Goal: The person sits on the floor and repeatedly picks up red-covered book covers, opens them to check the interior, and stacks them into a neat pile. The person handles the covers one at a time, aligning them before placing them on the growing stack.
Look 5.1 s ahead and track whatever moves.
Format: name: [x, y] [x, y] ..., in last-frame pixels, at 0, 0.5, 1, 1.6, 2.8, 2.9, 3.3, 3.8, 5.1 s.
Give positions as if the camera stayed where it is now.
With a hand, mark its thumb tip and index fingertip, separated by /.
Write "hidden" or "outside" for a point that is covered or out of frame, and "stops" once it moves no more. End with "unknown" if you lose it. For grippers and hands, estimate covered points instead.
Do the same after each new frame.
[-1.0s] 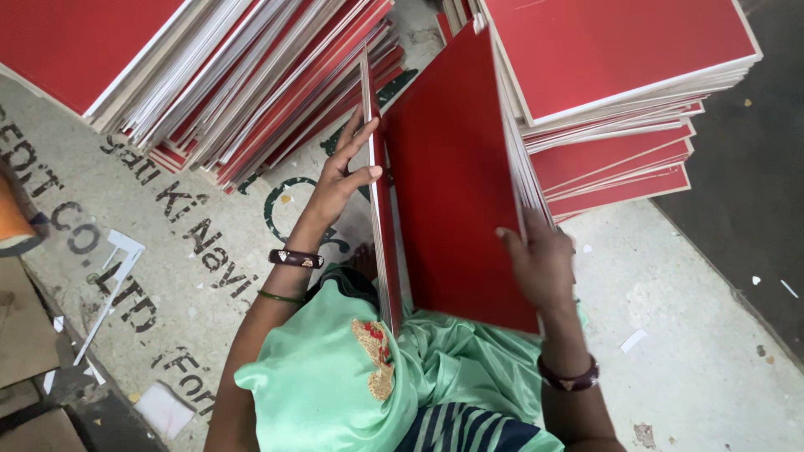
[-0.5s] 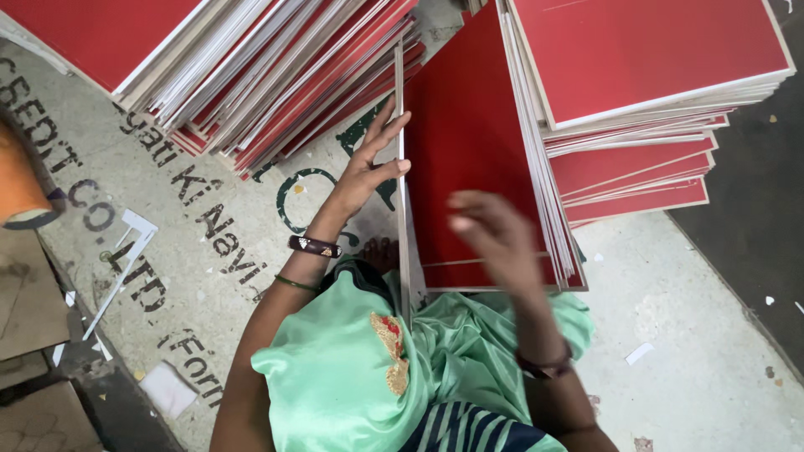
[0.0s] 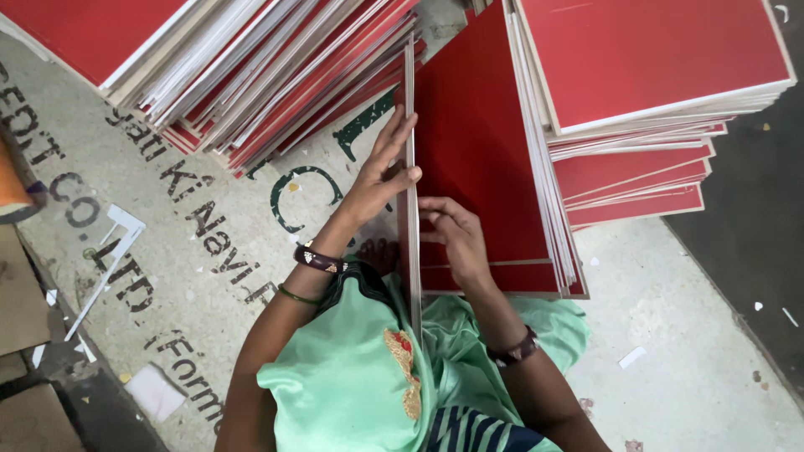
thin bunch of red book covers: [411, 195] [411, 202] [391, 205] [415, 198] [412, 208] [412, 211] [416, 206] [399, 202] [410, 207]
red book cover: hidden hidden [424, 200] [454, 200] [485, 164] [485, 164] [485, 164] hidden hidden
red book cover: hidden hidden hidden hidden hidden hidden hidden [454, 210] [477, 159]
left hand: [420, 173]/[414, 117] [420, 178]/[402, 117] [401, 161]/[387, 104] [433, 143]/[429, 94] [419, 162]/[406, 123] [416, 163]/[406, 125] [418, 166]/[408, 127] [404, 166]/[393, 127] [410, 166]/[396, 131]
right hand: [431, 218]/[417, 205] [418, 219]/[427, 235] [446, 201]/[450, 216] [475, 212]/[483, 184] [417, 208]/[417, 176] [415, 208]/[416, 174] [424, 211]/[420, 177] [486, 212]/[488, 191] [418, 226]/[416, 189]

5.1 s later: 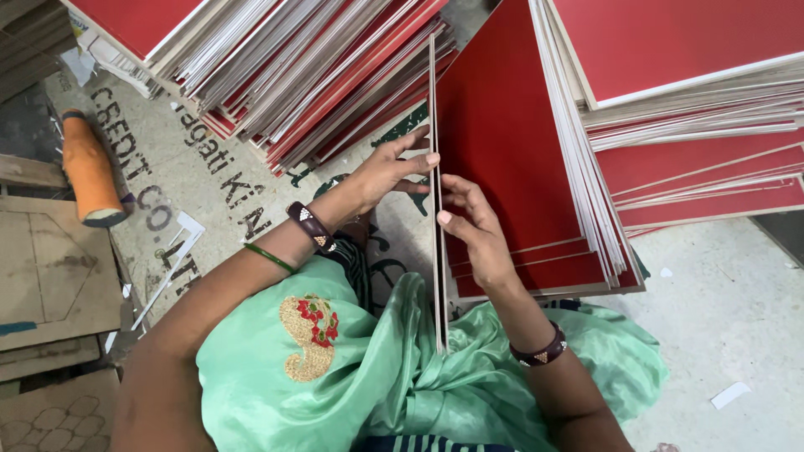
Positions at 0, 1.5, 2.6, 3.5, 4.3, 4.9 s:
thin bunch of red book covers: [437, 201] [439, 208] [418, 207] [500, 196] [474, 195] hidden
thick bundle of red book covers: [534, 163] [534, 163] [534, 163] [534, 163] [534, 163] [500, 173]
red book cover: hidden [445, 202] [511, 193] hidden hidden hidden
left hand: [435, 155]/[426, 128] [438, 174]/[433, 134] [401, 173]/[409, 146] [467, 127]/[456, 96] [436, 88]/[413, 65] [347, 95]/[371, 79]
right hand: [443, 216]/[443, 181] [445, 218]/[444, 181] [573, 199]/[558, 183] [591, 307]/[658, 298] [517, 275]/[543, 259] [602, 262]/[630, 238]

